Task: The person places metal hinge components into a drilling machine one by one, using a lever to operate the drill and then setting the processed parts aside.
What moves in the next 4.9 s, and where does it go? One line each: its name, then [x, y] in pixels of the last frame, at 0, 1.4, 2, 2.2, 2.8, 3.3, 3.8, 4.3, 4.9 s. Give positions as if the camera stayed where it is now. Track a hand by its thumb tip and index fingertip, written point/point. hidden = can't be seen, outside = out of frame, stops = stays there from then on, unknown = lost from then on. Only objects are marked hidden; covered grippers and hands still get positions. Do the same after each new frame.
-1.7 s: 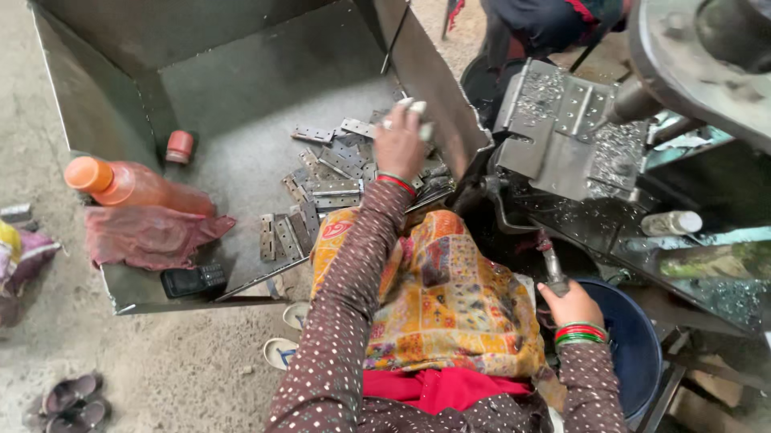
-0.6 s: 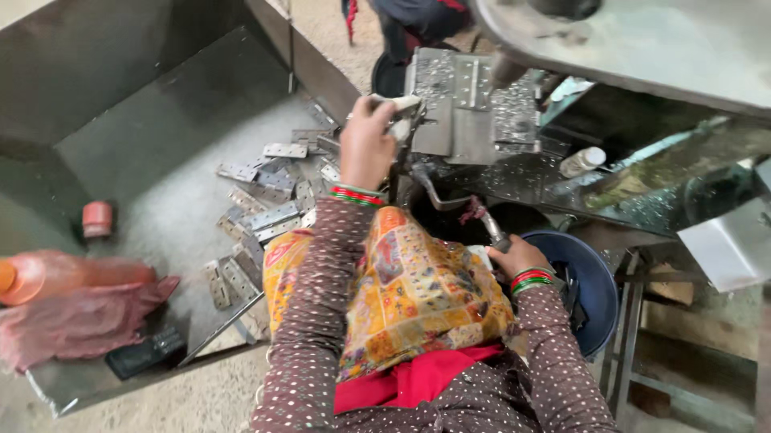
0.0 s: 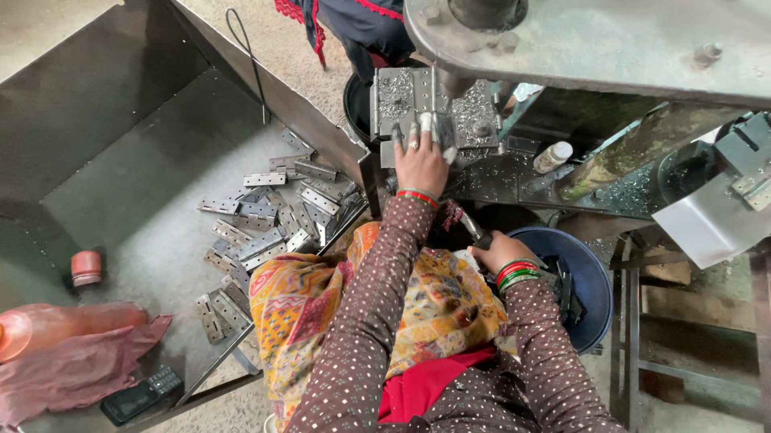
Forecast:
metal drill lever handle: [470, 226] [465, 234] [468, 243] [469, 236] [467, 236] [472, 225] [475, 222] [469, 233] [471, 234]
steel hinge: [436, 132] [435, 101] [432, 104] [429, 107] [429, 145] [418, 143] [443, 135] [437, 126] [437, 125]
left hand: [440, 154]/[431, 143] [435, 133]/[433, 134] [432, 137]/[430, 135] [433, 148]/[431, 144] [441, 167]/[442, 159] [423, 175]/[413, 150] [446, 169]/[439, 157] [440, 156]/[433, 142] [442, 157]/[435, 146]
right hand: [471, 250]/[491, 245] [467, 254]/[486, 243] [468, 265]/[486, 253] [472, 261]/[492, 252] [467, 262]/[484, 257] [474, 249]/[498, 245] [473, 247]/[492, 243] [471, 256]/[489, 253] [470, 254]/[491, 250]

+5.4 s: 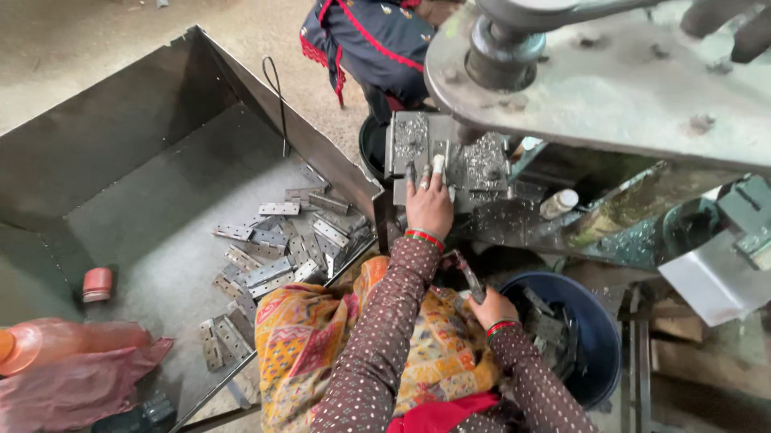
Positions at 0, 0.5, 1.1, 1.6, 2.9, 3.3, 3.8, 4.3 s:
steel hinge: [445, 160] [448, 157] [437, 142] stops
steel hinge: hidden hidden hidden hidden [436, 186] [445, 178] stops
left hand: [445, 197]/[441, 193] [443, 190]/[441, 189] [438, 185]/[437, 182] [287, 215]/[281, 196] [441, 222]/[436, 212] [450, 207]/[442, 202] [447, 199]/[439, 189] [447, 206]/[442, 200]
right hand: [471, 293]/[486, 292] [468, 301]/[485, 297] [468, 299]/[487, 287] [478, 307]/[494, 301] [473, 296]/[495, 286] stops

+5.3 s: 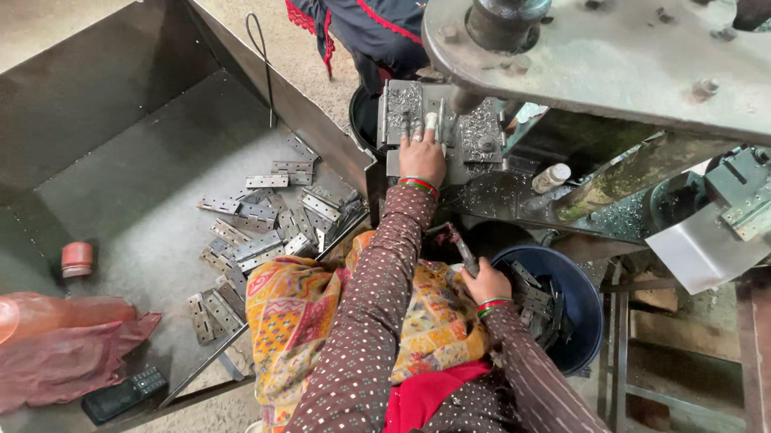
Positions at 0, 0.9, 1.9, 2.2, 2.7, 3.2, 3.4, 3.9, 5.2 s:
steel hinge: [440, 119] [441, 120] [430, 159] [443, 145] [445, 136] [445, 129] [446, 126] [443, 118] [438, 112]
left hand: [440, 147]/[435, 149] [439, 161]/[436, 168] [439, 181]/[408, 170] [454, 167]/[436, 153] [441, 166]/[436, 156] [438, 157]/[435, 154] [438, 155]/[435, 156] [438, 155]/[436, 156] [321, 211]/[320, 210]

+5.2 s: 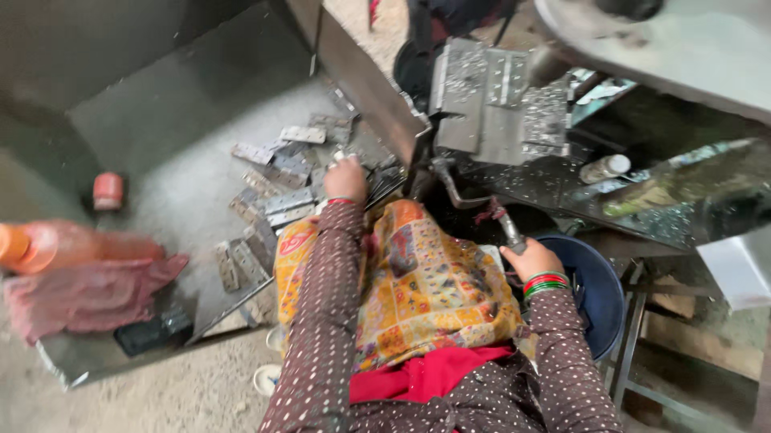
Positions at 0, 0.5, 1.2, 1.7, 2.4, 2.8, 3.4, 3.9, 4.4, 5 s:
metal drill lever handle: [507, 226] [502, 216] [495, 222] [495, 223] [489, 221] [493, 222] [500, 224] stops
steel hinge: [347, 160] [470, 134] [492, 101] [494, 92] [487, 80] [495, 62] [490, 146] [471, 119] [491, 124] [493, 101]
left hand: [353, 166]/[352, 165] [481, 161]/[486, 146] [487, 139]/[483, 134] [484, 127]/[481, 124] [476, 126]/[473, 121] [487, 106]/[482, 102] [483, 169]/[483, 157] [496, 142]/[495, 128] [488, 155]/[484, 136] [486, 128]/[482, 122]

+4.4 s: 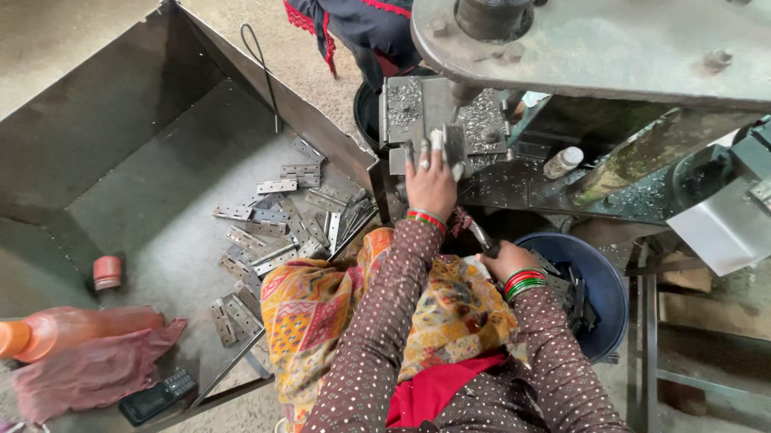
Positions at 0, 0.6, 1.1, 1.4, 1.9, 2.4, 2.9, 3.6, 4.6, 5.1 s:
steel hinge: [445, 144] [441, 124] [438, 114] [437, 110] [440, 116] [436, 109] [429, 97] [431, 115] [429, 97] [429, 97]
steel hinge: hidden hidden hidden hidden hidden hidden hidden hidden [308, 226] [423, 150]
left hand: [447, 172]/[441, 156] [441, 149]/[438, 144] [437, 148]/[436, 145] [438, 151]/[436, 149] [443, 152]/[444, 154] [437, 141]/[436, 137] [438, 140]/[435, 131] [433, 157]/[432, 154] [307, 224]/[311, 215] [439, 182]/[443, 172]

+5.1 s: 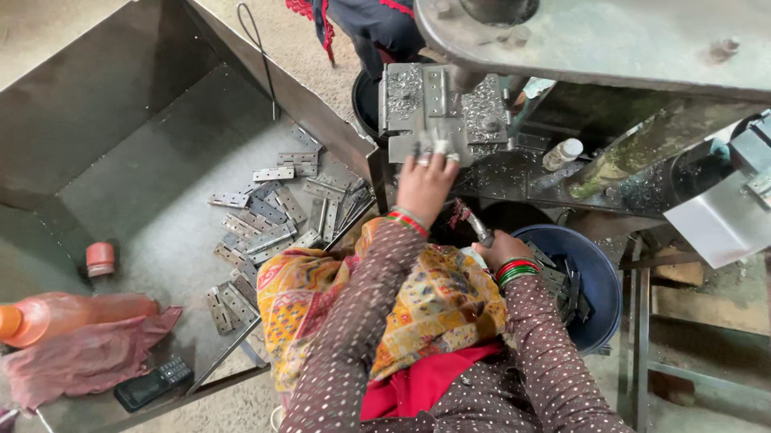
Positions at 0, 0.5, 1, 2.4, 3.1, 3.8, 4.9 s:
steel hinge: [430, 138] [447, 123] [442, 122] [443, 113] [446, 112] [443, 103] hidden
left hand: [445, 172]/[450, 162] [453, 152]/[445, 146] [444, 149]/[440, 144] [445, 156]/[440, 156] [445, 152]/[440, 152] [440, 143]/[437, 140] unknown

